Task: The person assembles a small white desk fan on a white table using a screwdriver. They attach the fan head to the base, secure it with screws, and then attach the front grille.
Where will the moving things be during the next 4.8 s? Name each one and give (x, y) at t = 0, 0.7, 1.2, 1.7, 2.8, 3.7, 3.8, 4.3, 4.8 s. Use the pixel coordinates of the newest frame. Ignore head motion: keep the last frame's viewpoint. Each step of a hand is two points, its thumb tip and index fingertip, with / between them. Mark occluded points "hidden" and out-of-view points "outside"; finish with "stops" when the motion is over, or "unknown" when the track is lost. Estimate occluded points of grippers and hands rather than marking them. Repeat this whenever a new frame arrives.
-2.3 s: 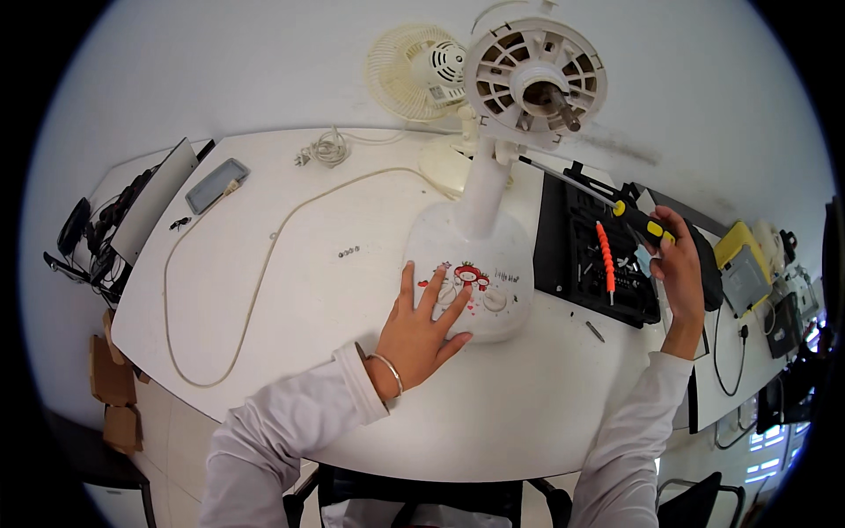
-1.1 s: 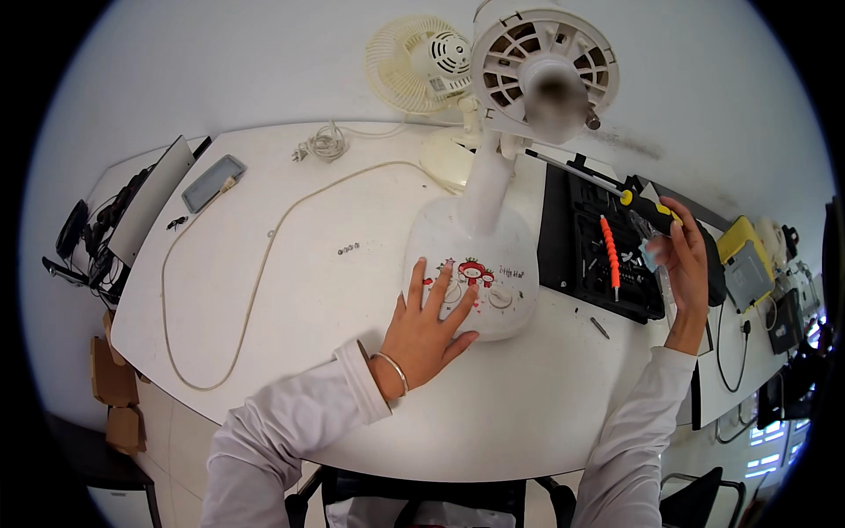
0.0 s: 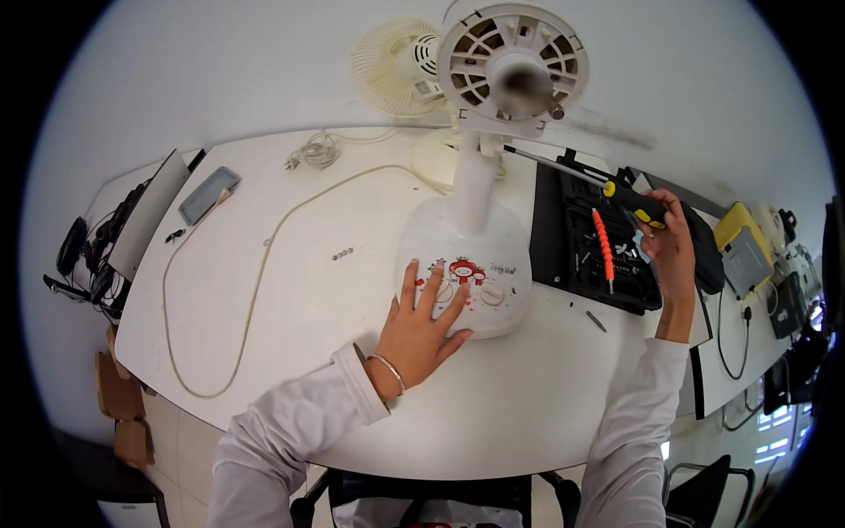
black and yellow screwdriver: (614, 191) (618, 188) (616, 185) (630, 178) (674, 183) (706, 228) (711, 232) (710, 222) (716, 233)
small silver screw: (334, 257) (334, 257) (334, 257) hidden (353, 233) (498, 145) (501, 145) (492, 137) (516, 159)
right hand: (669, 201)/(653, 190) (662, 208)/(659, 180) (666, 203)/(659, 185) (680, 191)/(669, 180) (730, 211)/(722, 189) (781, 283)/(774, 243) (783, 284)/(777, 246) (779, 268)/(768, 228) (784, 283)/(776, 238)

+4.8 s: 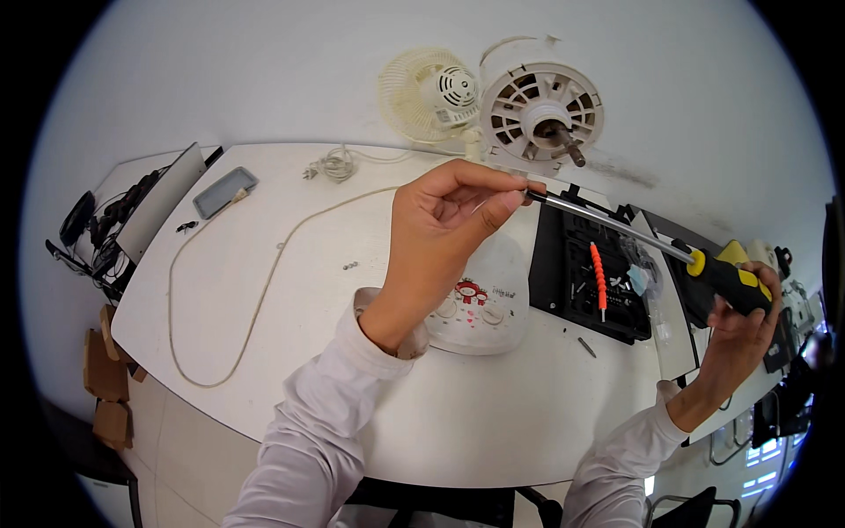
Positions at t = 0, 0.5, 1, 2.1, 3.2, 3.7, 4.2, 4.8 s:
black and yellow screwdriver: (700, 265) (711, 303) (708, 294) (695, 251) (675, 259) (664, 250) (654, 261) (638, 262)
small silver screw: (526, 193) (517, 193) hidden hidden (527, 155) (533, 145) hidden hidden
left hand: (514, 199)/(514, 181) (504, 193)/(454, 122) (534, 174)/(467, 87) (545, 171)/(467, 95) (542, 173)/(513, 111) stops
right hand: (762, 308)/(758, 269) (754, 372)/(776, 319) (754, 362)/(778, 310) (739, 325)/(768, 287) (720, 348)/(756, 303) (699, 339)/(750, 307) (684, 363)/(734, 335) (652, 364)/(706, 348)

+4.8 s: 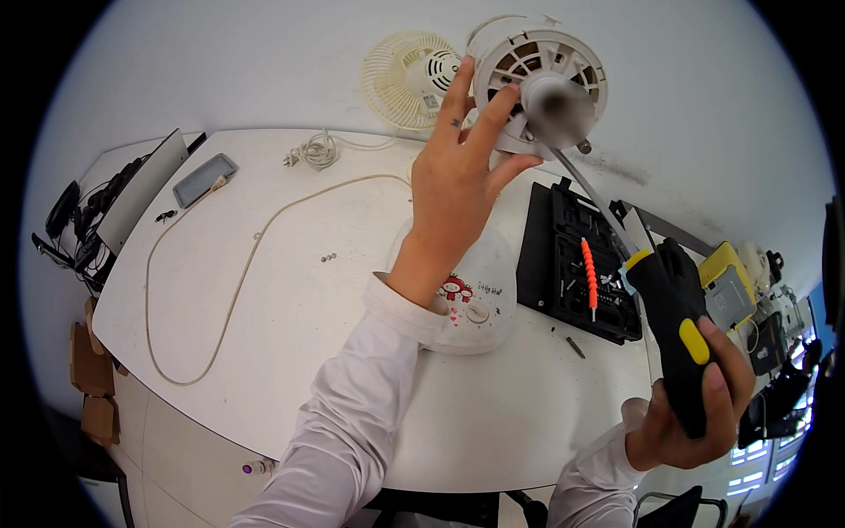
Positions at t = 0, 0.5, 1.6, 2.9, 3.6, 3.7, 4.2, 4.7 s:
black and yellow screwdriver: (642, 265) (635, 265) (641, 263) (607, 276) (629, 257) (628, 255) (617, 269) (608, 280)
left hand: (538, 161)/(513, 90) (537, 162)/(512, 93) (539, 161)/(511, 91) (531, 158)/(507, 87) (532, 153)/(469, 102) stops
right hand: (651, 375)/(715, 366) (649, 391)/(694, 375) (659, 377)/(692, 371) (615, 388)/(663, 359) (646, 368)/(685, 326) (644, 366)/(686, 326) (614, 378)/(661, 354) (619, 389)/(667, 357)

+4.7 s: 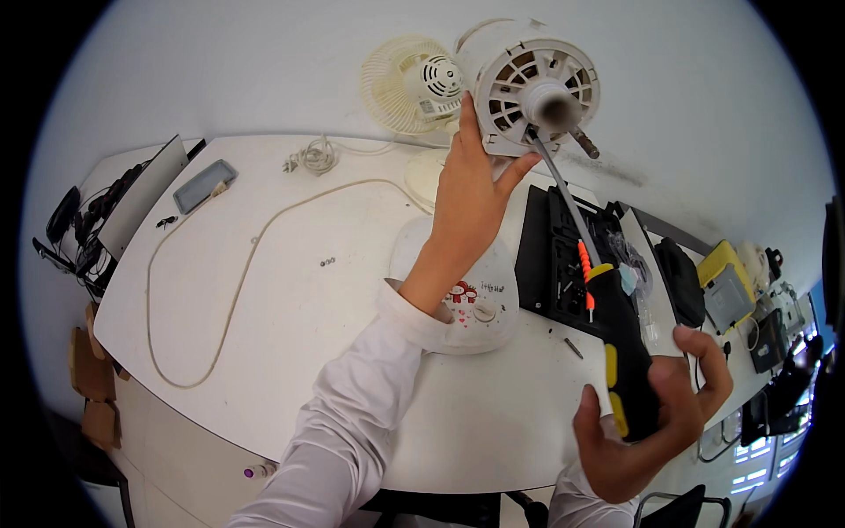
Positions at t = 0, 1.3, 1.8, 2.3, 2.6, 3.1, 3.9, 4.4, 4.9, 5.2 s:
black and yellow screwdriver: (602, 279) (605, 272) (614, 266) (600, 269) (623, 263) (636, 250) (633, 254) (619, 255) (605, 256) (612, 262)
left hand: (537, 159)/(466, 104) (525, 158)/(480, 113) (526, 158)/(481, 112) (525, 159)/(478, 111) (531, 158)/(485, 112) (528, 159)/(484, 114) (518, 158)/(484, 118) (516, 153)/(492, 125) (517, 157)/(482, 115) (524, 157)/(482, 114)
right hand: (616, 386)/(662, 353) (615, 369)/(658, 337) (635, 365)/(665, 332) (597, 389)/(650, 356) (632, 379)/(673, 346) (667, 354)/(708, 316) (657, 361)/(674, 329) (628, 377)/(645, 355) (588, 389)/(645, 369) (582, 398)/(667, 362)

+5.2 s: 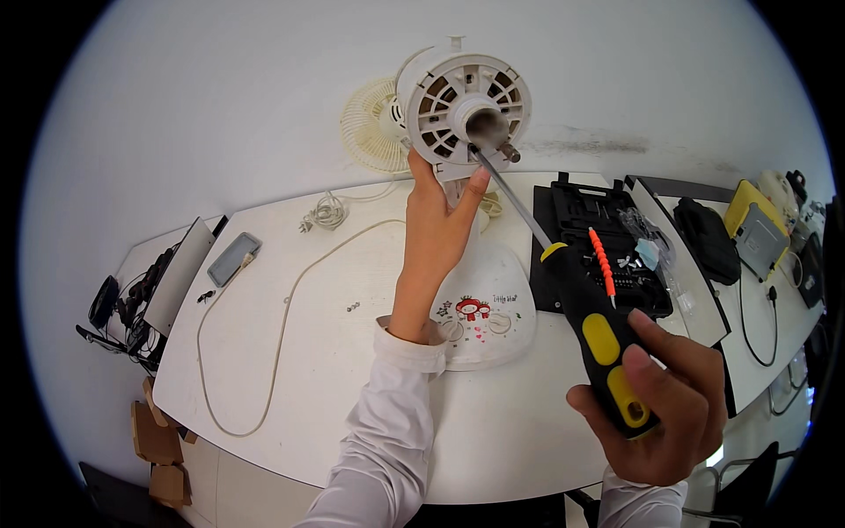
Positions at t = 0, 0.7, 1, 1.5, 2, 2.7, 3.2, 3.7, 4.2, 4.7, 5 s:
black and yellow screwdriver: (557, 257) (557, 257) (560, 257) (570, 250) (560, 256) (538, 341) (507, 322) (483, 332) (504, 306) (481, 303) (489, 294)
small silver screw: (349, 309) (349, 309) (349, 309) (349, 309) (346, 307) (336, 289) (359, 316) (362, 315) (367, 311) (339, 304) (344, 285)
left hand: (483, 172)/(439, 142) (490, 175)/(427, 141) (465, 191)/(398, 149) (347, 297)/(346, 285) (351, 308)/(350, 301) (338, 288)/(343, 283) (361, 310)/(370, 305) (367, 308)/(375, 302) (368, 303)/(379, 298) (349, 292)/(364, 283) (345, 290)/(365, 277)
right hand: (564, 397)/(631, 351) (581, 384)/(650, 335) (621, 354)/(644, 322) (626, 335)/(629, 312) (620, 350)/(635, 322) (622, 419)/(664, 318) (589, 387)/(621, 290) (563, 388)/(578, 311) (554, 337)/(579, 286) (531, 328)/(534, 293) (541, 318)/(547, 283)

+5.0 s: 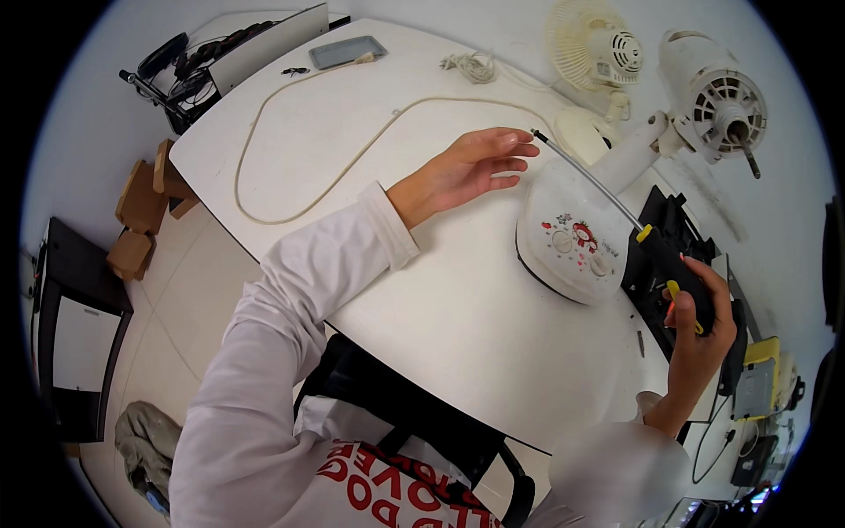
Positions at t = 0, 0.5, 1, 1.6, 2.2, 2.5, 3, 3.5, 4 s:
black and yellow screwdriver: (648, 238) (658, 263) (681, 276) (693, 306) (727, 345) (738, 343) (748, 338) (814, 327) (795, 334)
small silver screw: (532, 131) (551, 150) (631, 155) (747, 291) (796, 390) (801, 392) (808, 380) hidden (795, 197)
left hand: (513, 136)/(529, 140) (514, 157)/(521, 161) (432, 472)/(438, 475) (455, 484)/(458, 473) (425, 523)/(423, 516) (424, 524)/(423, 518) (429, 524)/(429, 520) (450, 501)/(458, 497) (456, 464)/(483, 463)
right hand: (678, 288)/(691, 266) (691, 313)/(704, 294) (710, 329)/(728, 312) (709, 358)/(722, 334) (720, 380)/(734, 355) (727, 377)/(741, 353) (742, 376)/(754, 352) unknown

